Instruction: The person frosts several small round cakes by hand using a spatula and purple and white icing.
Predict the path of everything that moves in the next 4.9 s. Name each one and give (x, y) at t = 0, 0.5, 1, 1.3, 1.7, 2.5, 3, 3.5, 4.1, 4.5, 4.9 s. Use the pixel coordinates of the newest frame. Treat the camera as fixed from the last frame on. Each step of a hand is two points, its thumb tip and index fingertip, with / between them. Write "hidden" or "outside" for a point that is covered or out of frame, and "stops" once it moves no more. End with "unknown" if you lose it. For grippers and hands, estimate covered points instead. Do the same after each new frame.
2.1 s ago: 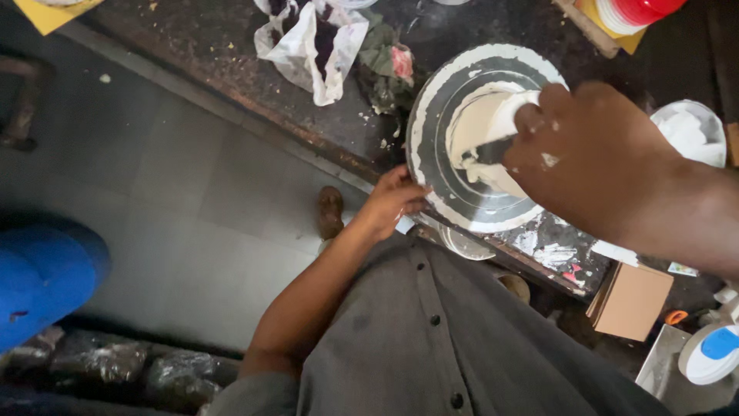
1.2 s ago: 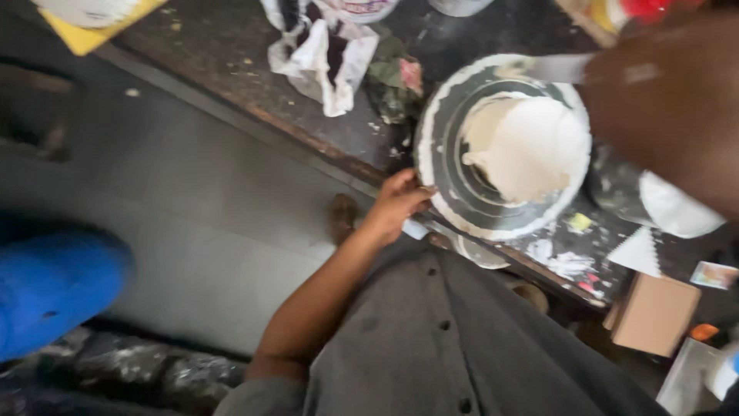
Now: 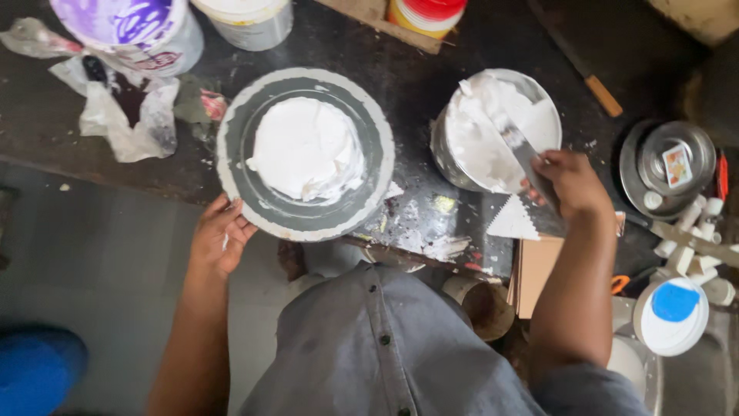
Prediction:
round grey cake turntable: (305, 154) (331, 138) (324, 139) (328, 141) (329, 141) (332, 142) (330, 143) (322, 142) stops
small white frosted cake: (305, 148) (342, 127) (339, 129) (337, 134) (340, 135) (339, 135) (333, 139) (326, 140) (329, 146) (327, 145) (323, 142)
long metal icing spatula: (520, 148) (381, 147) (317, 159) (284, 160) (290, 139) (274, 150) (255, 144) (262, 145) (274, 153) (262, 142) (262, 157)
left hand: (238, 199)/(243, 184) (267, 180)/(279, 172) (286, 193)/(294, 180) (288, 189)/(294, 171) (298, 200)/(303, 180) (301, 205)/(306, 192) (307, 214)/(315, 202) (300, 216)/(305, 195) (277, 194)/(287, 183) (289, 207)/(296, 194) (276, 199)/(288, 187)
right hand: (537, 161)/(528, 167) (424, 185)/(416, 172) (357, 157)/(361, 153) (325, 154)/(324, 147) (330, 131)/(333, 126) (323, 164)/(315, 155) (293, 151)/(283, 142) (307, 152)/(307, 143) (324, 159)/(321, 148) (309, 154)/(306, 147) (307, 166)/(305, 160)

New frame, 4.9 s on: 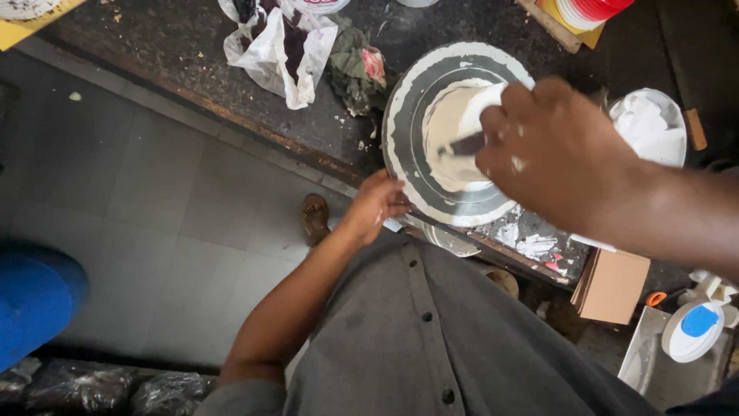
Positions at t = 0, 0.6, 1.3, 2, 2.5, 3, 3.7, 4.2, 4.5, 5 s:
round grey cake turntable: (462, 134) (461, 139) (459, 142) (462, 141) (457, 139) (459, 145) (454, 141) (457, 151) (461, 145) (454, 138)
small white frosted cake: (466, 132) (463, 138) (463, 142) (462, 139) (457, 139) (461, 144) (457, 136) (456, 143) (459, 139) (453, 131)
long metal icing spatula: (466, 146) (465, 130) (467, 135) (467, 135) (466, 137) (472, 134) (460, 172) (465, 176) (463, 178) (459, 174)
left hand: (399, 177)/(407, 166) (406, 192)/(412, 181) (401, 195)/(408, 186) (405, 204)/(413, 185) (401, 201)/(409, 181) (396, 209)/(408, 188) (320, 142)/(376, 138) (331, 148)/(375, 142) (353, 137)/(386, 130) (356, 147)/(395, 150)
right hand: (526, 171)/(520, 164) (522, 161)/(518, 154) (528, 169)/(517, 161) (514, 169)/(514, 167) (528, 159)/(527, 155) (539, 159)/(527, 147) (520, 185)/(498, 176) (518, 191)/(493, 180) (522, 190)/(503, 186) (523, 183)/(502, 178)

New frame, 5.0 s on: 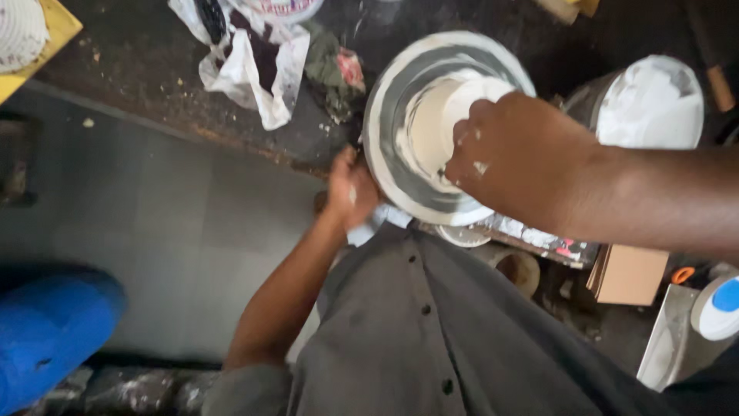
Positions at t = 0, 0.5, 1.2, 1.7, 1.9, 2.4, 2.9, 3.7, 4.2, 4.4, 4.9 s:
round grey cake turntable: (449, 128) (455, 129) (454, 137) (470, 123) (462, 123) (460, 124) (454, 118) (455, 122) (474, 129) (462, 130) (460, 119)
small white frosted cake: (448, 121) (451, 121) (457, 129) (487, 120) (479, 118) (472, 120) (463, 110) (464, 109) (481, 117) (470, 115) (466, 105)
long metal icing spatula: (443, 174) (447, 177) (440, 185) (463, 195) (559, 152) (646, 205) (590, 162) (546, 235) (665, 236) (617, 266) (681, 143)
left hand: (348, 148)/(390, 146) (350, 146)/(389, 147) (336, 145)/(373, 132) (372, 147)/(405, 142) (383, 164)/(395, 146) (380, 140)/(382, 132) (418, 43)/(410, 40) (389, 160)/(393, 153) (423, 175)/(415, 175) (418, 190)/(413, 183) (390, 152)/(391, 147)
right hand: (511, 180)/(489, 175) (513, 176)/(497, 170) (501, 188)/(471, 180) (551, 194)/(535, 190) (643, 188)/(626, 167) (598, 235)/(603, 246) (560, 196)/(561, 176) (521, 245)/(525, 219) (606, 255)/(619, 248) (577, 286)/(590, 276) (649, 145)/(682, 139)

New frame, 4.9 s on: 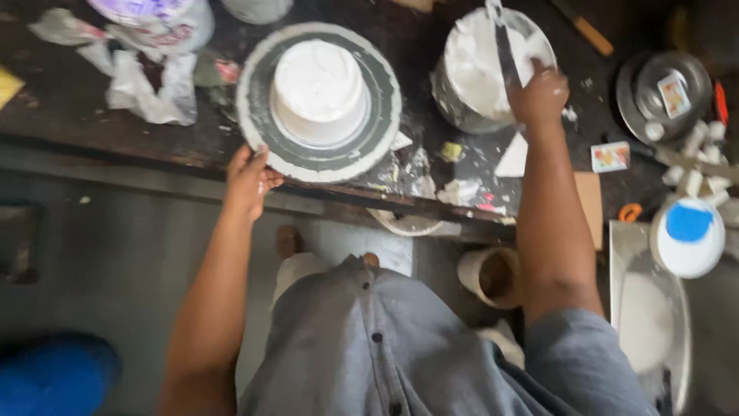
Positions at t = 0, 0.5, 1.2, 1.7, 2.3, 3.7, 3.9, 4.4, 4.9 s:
round grey cake turntable: (319, 103) (322, 112) (333, 126) (324, 110) stops
small white frosted cake: (318, 89) (323, 105) (335, 116) (328, 98) stops
white triangular serrated scraper: (513, 159) (520, 155) (421, 133) (361, 129) (354, 141) (383, 118) (368, 124) (352, 141) (350, 142)
left hand: (264, 147)/(269, 145) (261, 153)/(267, 149) (267, 85)/(275, 87) (256, 149)/(249, 151) (254, 148)/(264, 154) (271, 163)/(278, 161) (343, 215)/(345, 212) (271, 167)/(281, 171) (292, 185)/(303, 189)
right hand: (512, 75)/(534, 58) (523, 164)/(548, 147) (445, 166)/(442, 158) (364, 162)/(365, 150) (352, 177)/(358, 164) (399, 151)/(397, 152) (381, 159)/(380, 163) (357, 176)/(360, 171) (354, 181)/(359, 176)

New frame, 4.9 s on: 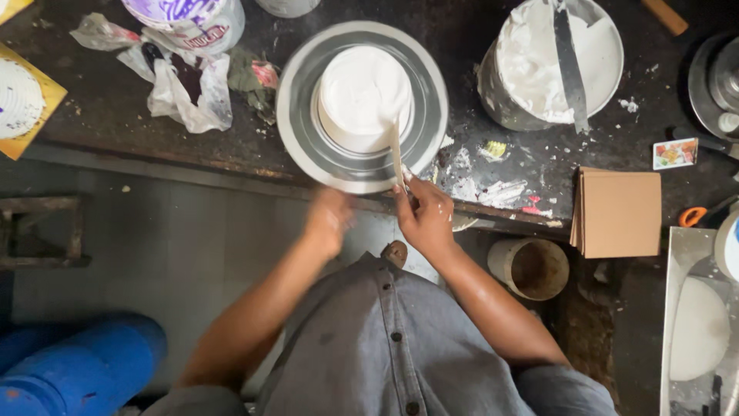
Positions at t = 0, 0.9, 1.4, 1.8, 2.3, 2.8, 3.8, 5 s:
white triangular serrated scraper: (396, 148) (398, 152) (393, 157) (395, 150) (400, 162) (522, 98) (420, 129) (409, 142)
left hand: (327, 182)/(338, 186) (359, 225)/(366, 223) (325, 193)/(329, 192) (366, 233)/(371, 227) (325, 204)/(323, 188) (323, 169)/(332, 167) (342, 204)/(344, 200) (348, 193)/(358, 189)
right hand: (396, 187)/(401, 181) (397, 186)/(401, 168) (393, 192)/(398, 176) (396, 187)/(401, 171) (412, 195)/(410, 185) (530, 132)/(527, 126) (433, 160)/(427, 157) (412, 178)/(411, 164)

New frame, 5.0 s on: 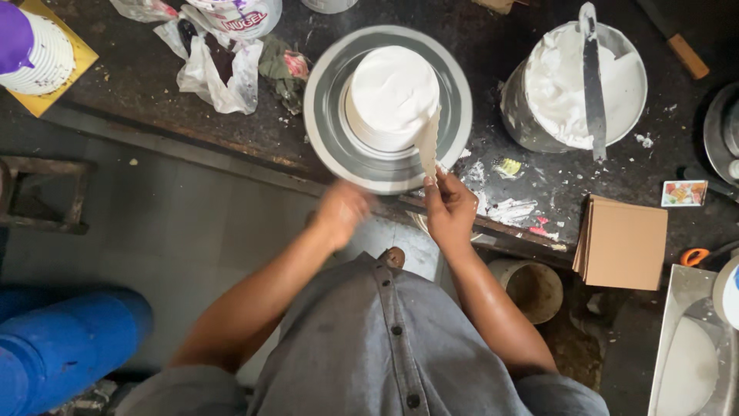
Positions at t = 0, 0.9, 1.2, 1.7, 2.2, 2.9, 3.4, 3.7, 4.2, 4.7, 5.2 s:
round grey cake turntable: (388, 110) (384, 104) (388, 101) (391, 101) (390, 104) (391, 107) (389, 106) (391, 108) (397, 97) (394, 109) (372, 110)
small white frosted cake: (393, 97) (390, 92) (396, 88) (398, 88) (395, 88) (393, 95) (391, 93) (395, 96) (400, 86) (396, 97) (377, 97)
long metal icing spatula: (593, 84) (593, 84) (593, 84) (593, 84) (593, 84) (593, 84) (593, 84) (593, 84) (593, 84) (593, 84) (646, 21)
white triangular serrated scraper: (428, 143) (506, 128) (519, 143) (452, 119) (417, 146) (411, 151) (388, 168) (440, 179) (511, 165) hidden hidden
left hand: (359, 187)/(369, 184) (308, 142)/(321, 144) (312, 123)/(321, 125) (318, 122)/(328, 122) (334, 156)/(327, 154) (299, 96)/(300, 97) (297, 99)/(301, 99) (303, 106)/(319, 107) (329, 122)/(345, 128) (323, 142)/(314, 139) (386, 209)/(384, 197)
right hand: (427, 180)/(428, 166) (523, 175)/(523, 173) (521, 180)/(521, 170) (460, 156)/(453, 160) (411, 184)/(419, 167) (399, 193)/(409, 169) (394, 206)/(400, 192) (471, 214)/(470, 206) (524, 209)/(522, 196) (652, 139)/(657, 140) (624, 80)/(630, 108)

